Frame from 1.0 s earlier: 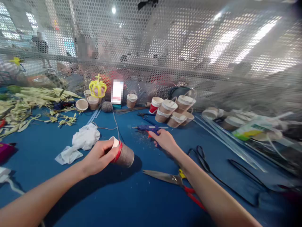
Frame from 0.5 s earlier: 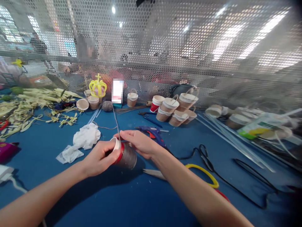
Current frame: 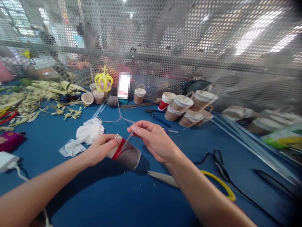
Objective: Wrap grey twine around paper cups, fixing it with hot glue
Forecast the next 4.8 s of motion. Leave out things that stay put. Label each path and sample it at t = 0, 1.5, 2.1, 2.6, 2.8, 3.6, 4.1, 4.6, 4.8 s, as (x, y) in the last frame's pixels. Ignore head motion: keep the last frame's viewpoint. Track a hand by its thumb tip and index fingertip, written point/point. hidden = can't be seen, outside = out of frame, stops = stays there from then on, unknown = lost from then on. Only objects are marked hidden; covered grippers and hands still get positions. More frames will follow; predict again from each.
red paper cup wrapped in grey twine: (126, 153) (127, 157) (127, 157) (128, 157) (128, 157) (121, 140) (126, 142) stops
grey twine strand: (131, 132) (132, 133) (131, 134) (130, 132) (129, 131) (124, 122) stops
left hand: (122, 139)/(124, 146) (124, 142)/(125, 150) (123, 141)/(124, 148) (123, 145)/(127, 150) (122, 145)/(126, 151) (115, 127)/(116, 133) (123, 146)/(125, 138) stops
right hand: (132, 127)/(133, 130) (132, 126)/(133, 129) (133, 126)/(133, 130) (129, 130)/(130, 135) (128, 132)/(128, 136) (127, 138)/(125, 130) (131, 142)/(130, 134) stops

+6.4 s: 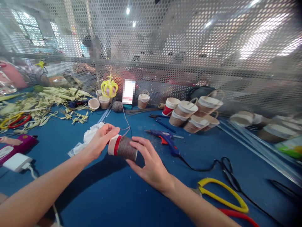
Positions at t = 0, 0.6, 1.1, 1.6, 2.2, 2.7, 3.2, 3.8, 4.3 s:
red paper cup wrapped in grey twine: (123, 147) (124, 149) (126, 149) (129, 153) (130, 151) (125, 153) stops
blue hot glue gun: (166, 137) (166, 137) (166, 137) (166, 137) (175, 130) (160, 158) (157, 160) (157, 162) hidden
left hand: (119, 127)/(117, 133) (124, 138)/(124, 136) (122, 137)/(124, 139) (127, 142)/(127, 143) (129, 140)/(129, 141) (126, 139)/(126, 140) (126, 142)/(127, 142) (125, 142)/(126, 143) (126, 141)/(128, 145)
right hand: (131, 157)/(130, 143) (124, 164)/(128, 146) (127, 160)/(130, 143) (169, 138)/(172, 139) (166, 142)/(174, 150) (156, 160)/(154, 164) (151, 160)/(152, 167) (153, 163)/(150, 169) unknown

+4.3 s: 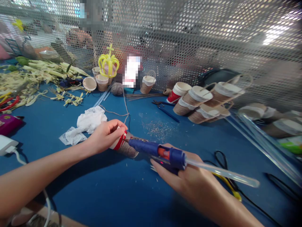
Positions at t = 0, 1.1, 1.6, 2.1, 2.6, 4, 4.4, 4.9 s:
blue hot glue gun: hidden (159, 158) (156, 162) (164, 149) (164, 150) (165, 147) (165, 152) (160, 160)

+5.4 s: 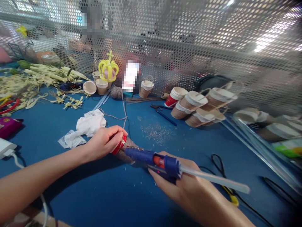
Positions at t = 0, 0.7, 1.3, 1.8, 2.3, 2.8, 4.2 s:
red paper cup wrapped in grey twine: (124, 148) (126, 149) (127, 151) (130, 152) (125, 151) (127, 157) (130, 158)
blue hot glue gun: (169, 141) (180, 122) (164, 121) (167, 125) stops
grey twine strand: (126, 117) (126, 117) (126, 117) (127, 119) (139, 130) (138, 130) (131, 127)
left hand: (121, 133)/(126, 138) (122, 135)/(127, 138) (124, 138)/(129, 140) (125, 139)/(130, 140) (125, 131)/(124, 132) (127, 137)/(126, 137) (126, 141)/(125, 143)

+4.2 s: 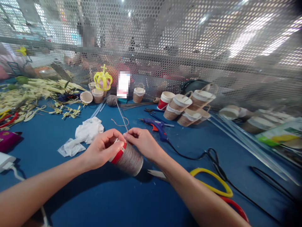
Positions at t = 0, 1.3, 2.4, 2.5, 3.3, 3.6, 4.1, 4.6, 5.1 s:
red paper cup wrapped in grey twine: (127, 158) (136, 142) (134, 139) (131, 142) (123, 146) (124, 147) (126, 151) (123, 148) (122, 146)
blue hot glue gun: (159, 127) (159, 127) (159, 127) (159, 127) (159, 127) (158, 126) (157, 124) (164, 143) (154, 159)
grey twine strand: (127, 130) (122, 115) (117, 120) stops
left hand: (123, 142)/(122, 144) (124, 123)/(124, 120) (117, 118)/(120, 136) (125, 134)/(129, 142) (122, 137)/(122, 143) (122, 143)/(121, 152) (123, 144)/(121, 155) (121, 140)/(121, 150) (122, 139)/(124, 151)
right hand: (124, 134)/(126, 140) (141, 144)/(135, 133) (136, 146)/(134, 130) (131, 151)/(131, 132) (136, 142)/(137, 130) (164, 125)/(166, 129) (160, 130)/(159, 127) (154, 151)/(156, 157) (148, 162)/(150, 168)

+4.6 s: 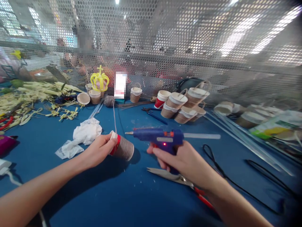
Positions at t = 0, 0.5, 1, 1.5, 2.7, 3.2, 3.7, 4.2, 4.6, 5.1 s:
blue hot glue gun: (162, 139) (152, 155) (149, 157) (150, 159) (149, 159) (147, 164) (152, 151) (155, 149) (156, 145) (155, 147)
left hand: (119, 139)/(120, 149) (120, 138)/(123, 150) (120, 138)/(125, 149) (121, 139)/(128, 149) (120, 140)/(129, 150) (120, 140)/(126, 150) stops
right hand: (152, 148)/(154, 154) (147, 159)/(149, 165) (144, 161)/(148, 167) (145, 161)/(149, 168) (147, 162)/(149, 169) (147, 165)/(147, 168) (149, 154)/(148, 160) (151, 152)/(149, 160) (151, 150)/(153, 158) (150, 152)/(154, 161)

